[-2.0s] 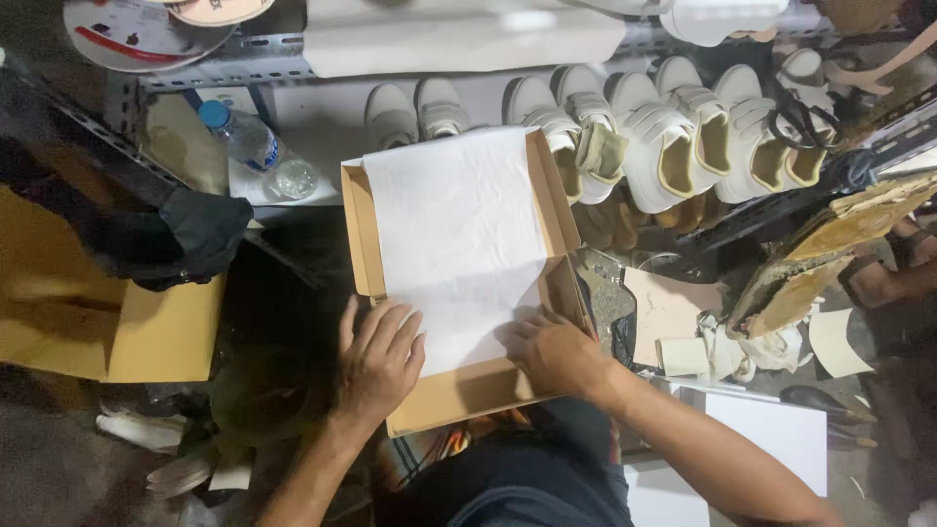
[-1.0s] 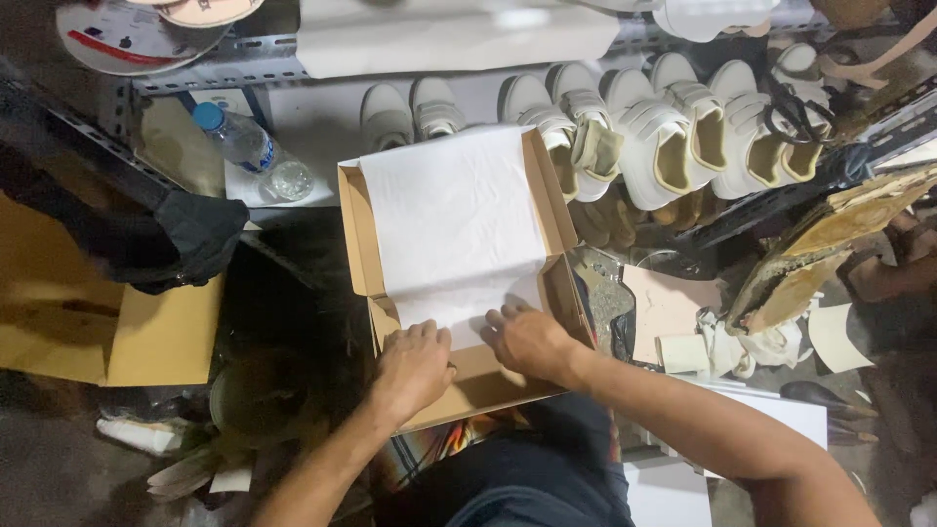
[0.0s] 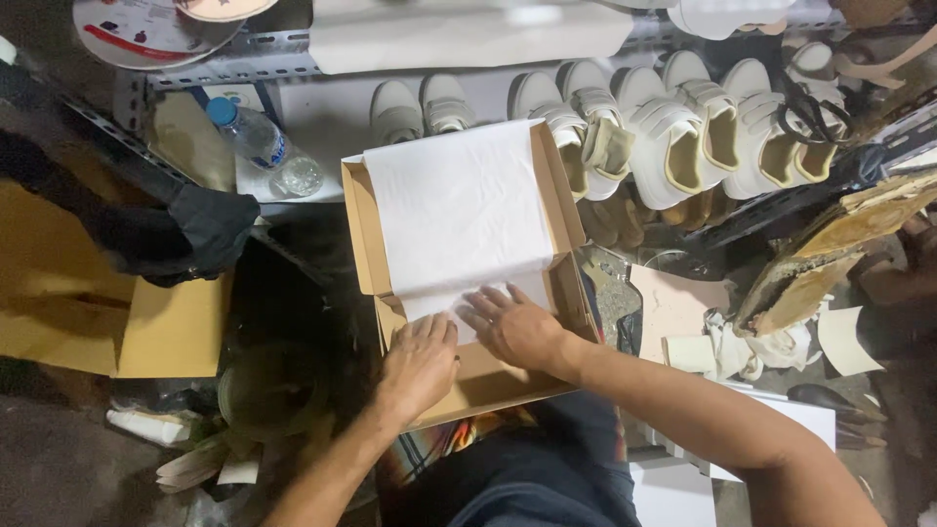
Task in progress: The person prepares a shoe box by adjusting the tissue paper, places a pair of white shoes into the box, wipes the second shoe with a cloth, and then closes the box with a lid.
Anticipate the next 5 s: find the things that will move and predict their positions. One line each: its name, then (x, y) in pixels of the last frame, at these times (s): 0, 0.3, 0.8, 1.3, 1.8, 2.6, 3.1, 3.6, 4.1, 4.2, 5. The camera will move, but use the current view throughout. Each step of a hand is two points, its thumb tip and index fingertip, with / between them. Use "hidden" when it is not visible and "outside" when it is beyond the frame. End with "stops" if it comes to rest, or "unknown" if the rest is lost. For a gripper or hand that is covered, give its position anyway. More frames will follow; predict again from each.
brown cardboard shoe box: (471, 281) (471, 281) (471, 281) (471, 281) (471, 281) (485, 300) (484, 296) (482, 288) (482, 291) (484, 290) (489, 282)
white tissue paper sheet: (461, 242) (461, 241) (465, 241) (467, 240) (468, 237) (488, 250) stops
white velcro-strap sneaker: (395, 116) (395, 116) (395, 116) (395, 116) (395, 116) (395, 116) (395, 116) (395, 116) (393, 116) (391, 118) (322, 242)
left hand: (457, 365)/(452, 330) (456, 359)/(453, 329) (454, 364)/(444, 335) (451, 367)/(448, 331) (464, 358)/(462, 340) (382, 302)/(390, 315) (375, 299)/(376, 307) (372, 192)/(369, 189) (363, 196)/(356, 189) (361, 198)/(354, 190) (291, 301)/(286, 293)
right hand: (479, 340)/(466, 315) (483, 376)/(476, 336) (490, 374)/(481, 345) (469, 359)/(465, 318) (481, 370)/(535, 369) (558, 349)/(555, 342) (583, 252)/(578, 235) (590, 253)/(585, 239) (590, 259)/(583, 247) (591, 259)/(584, 247) (593, 248)/(587, 237)

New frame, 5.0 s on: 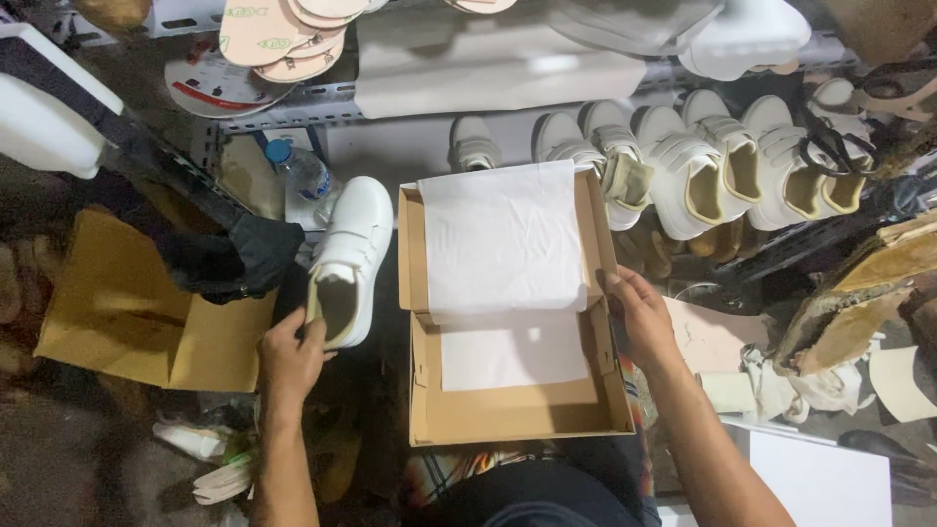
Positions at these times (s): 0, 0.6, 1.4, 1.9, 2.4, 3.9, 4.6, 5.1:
white velcro-strap sneaker: (348, 261) (374, 266) (470, 249) (509, 252) (508, 288) (516, 295) (537, 278) (526, 281)
left hand: (322, 320)/(319, 313) (349, 367)/(330, 394) (447, 349)/(434, 379) (426, 299)/(414, 274) (421, 283)/(414, 262) (418, 310)/(432, 292) (446, 334)/(451, 311) (436, 325)/(461, 313)
right hand: (609, 277)/(604, 267) (602, 260)/(594, 250) (537, 315)/(528, 271) (556, 320)/(532, 286) (612, 280)/(564, 254) (610, 299)/(596, 260) (607, 247)/(595, 235) (597, 244)/(586, 234)

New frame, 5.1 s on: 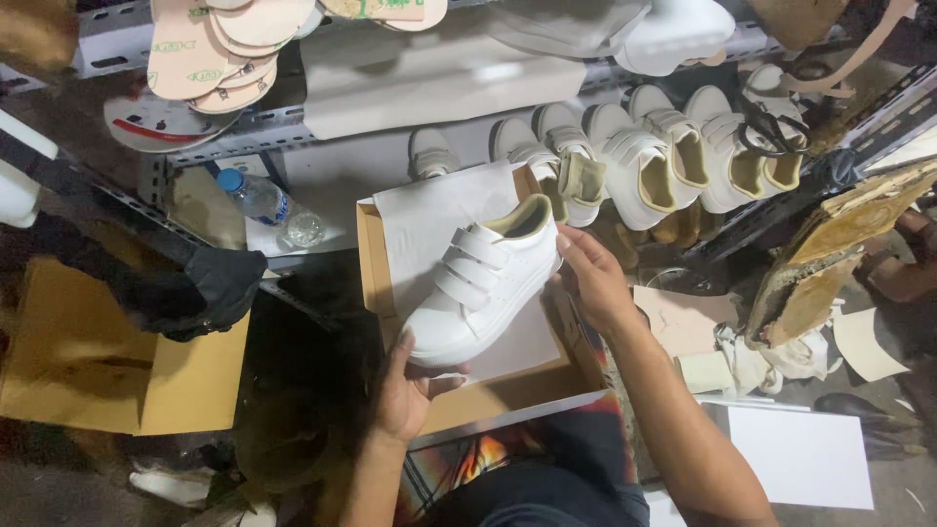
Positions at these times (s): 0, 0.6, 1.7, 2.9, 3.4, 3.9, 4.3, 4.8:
white velcro-strap sneaker: (483, 283) (479, 280) (476, 280) (506, 291) (521, 306) (496, 298) (477, 294) (488, 301)
left hand: (410, 335)/(436, 321) (422, 342)/(423, 311) (423, 344)/(426, 314) (434, 365)/(436, 311) (486, 399)/(454, 344) (428, 372)/(477, 358) (370, 325)/(417, 325) (419, 352)/(400, 302)
right hand: (561, 240)/(550, 232) (511, 341)/(501, 323) (526, 342)/(497, 323) (590, 217)/(541, 211) (552, 217)/(513, 222) (547, 238)/(539, 233) (564, 246)/(540, 249) (572, 319)/(558, 270)

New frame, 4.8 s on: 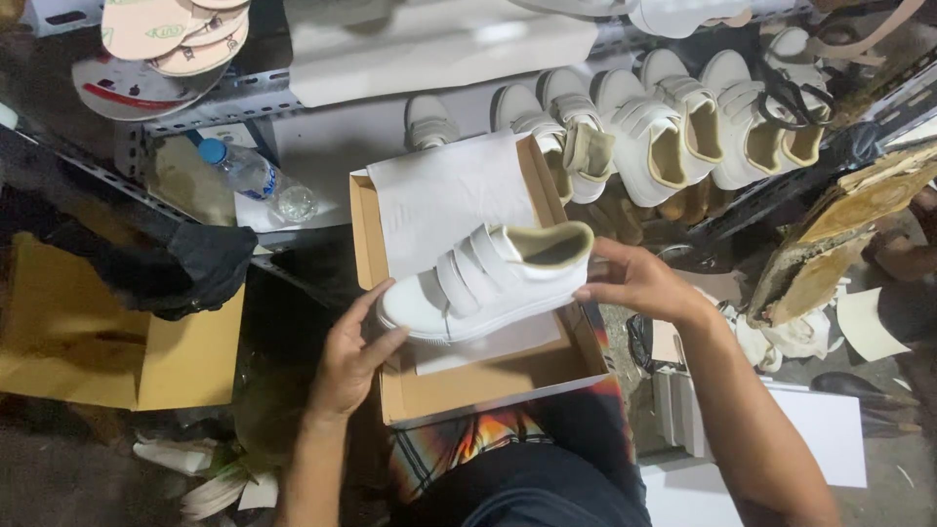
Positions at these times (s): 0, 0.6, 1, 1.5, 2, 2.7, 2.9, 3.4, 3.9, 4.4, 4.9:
white tissue paper sheet: (455, 212) (455, 212) (455, 212) (455, 212) (455, 212) (455, 212) (455, 212) (446, 217) (454, 201) (454, 239) (454, 239)
white velcro-strap sneaker: (483, 283) (491, 367) (494, 371) (495, 367) (497, 362) (494, 326) (492, 317) (504, 277) (513, 268) (503, 318) (494, 378)
left hand: (411, 336)/(391, 283) (428, 407)/(420, 361) (425, 409)/(430, 353) (431, 407)/(435, 354) (421, 377)/(433, 345) (408, 393)/(397, 380) (410, 385)/(395, 385) (486, 372)/(476, 372) (483, 366)/(481, 376) (503, 412)/(464, 416) (460, 434)/(463, 431)
right hand: (571, 302)/(557, 250) (579, 372)/(571, 329) (579, 370)/(569, 335) (577, 357)/(581, 356) (579, 371)/(596, 358) (575, 346)/(580, 343) (575, 338)/(580, 335) (582, 311)/(582, 302) (595, 305)/(597, 300) (586, 333)/(590, 328) (570, 390)/(571, 379)

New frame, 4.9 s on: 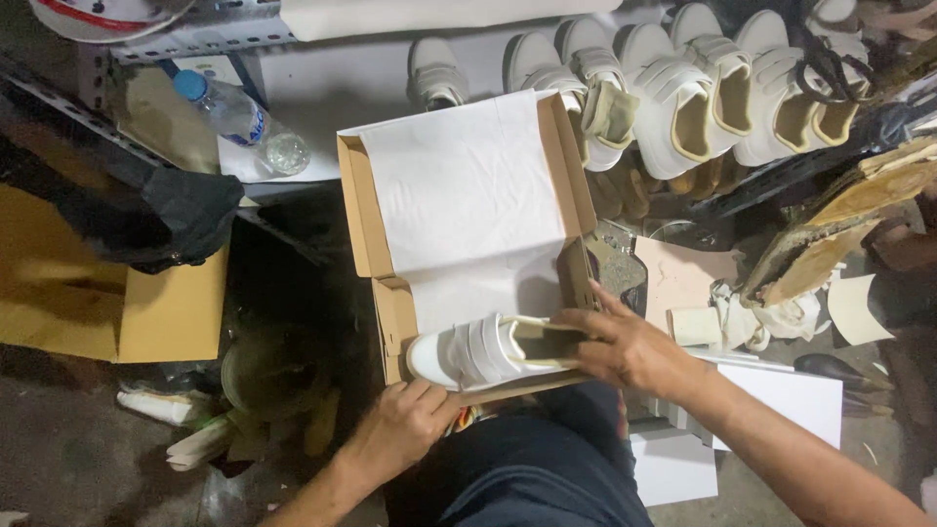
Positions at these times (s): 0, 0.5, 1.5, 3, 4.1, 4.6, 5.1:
white velcro-strap sneaker: (436, 76) (436, 76) (436, 76) (436, 76) (340, 100) (261, 154) (513, 299)
left hand: (454, 407)/(458, 405) (471, 426)/(435, 425) (458, 400)/(449, 335) (425, 116)/(397, 104) (309, 98)/(304, 110) (218, 151)/(206, 166) (437, 339)/(427, 302)
right hand: (571, 369)/(573, 358) (575, 402)/(564, 380) (555, 339)/(561, 342) (580, 310)/(579, 274) (583, 308)/(582, 272) (584, 310)/(584, 272) (551, 312)/(541, 262)

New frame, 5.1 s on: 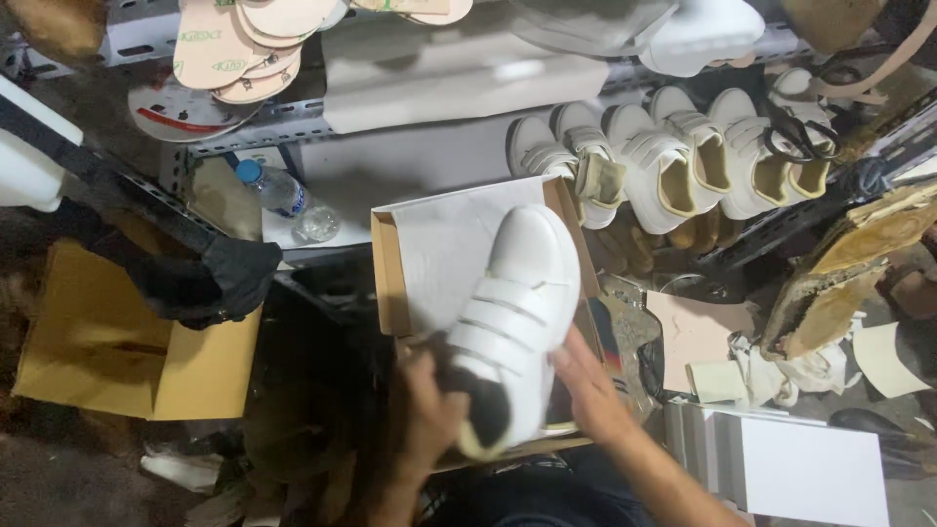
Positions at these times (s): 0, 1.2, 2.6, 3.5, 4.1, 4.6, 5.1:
white velcro-strap sneaker: (512, 325) (521, 349) (498, 344) (503, 347) (495, 350) (512, 381) (511, 389)
left hand: (453, 382)/(443, 347) (423, 365)/(438, 352) (411, 380)/(410, 337) (401, 364)/(406, 333) (395, 347)/(421, 333) (410, 338)/(443, 337) (430, 322)/(438, 322)
right hand: (555, 349)/(545, 306) (618, 359)/(596, 318) (593, 359)/(593, 310) (607, 349)/(593, 310) (606, 325)/(591, 307) (527, 376)/(491, 341) (493, 367)/(496, 358)

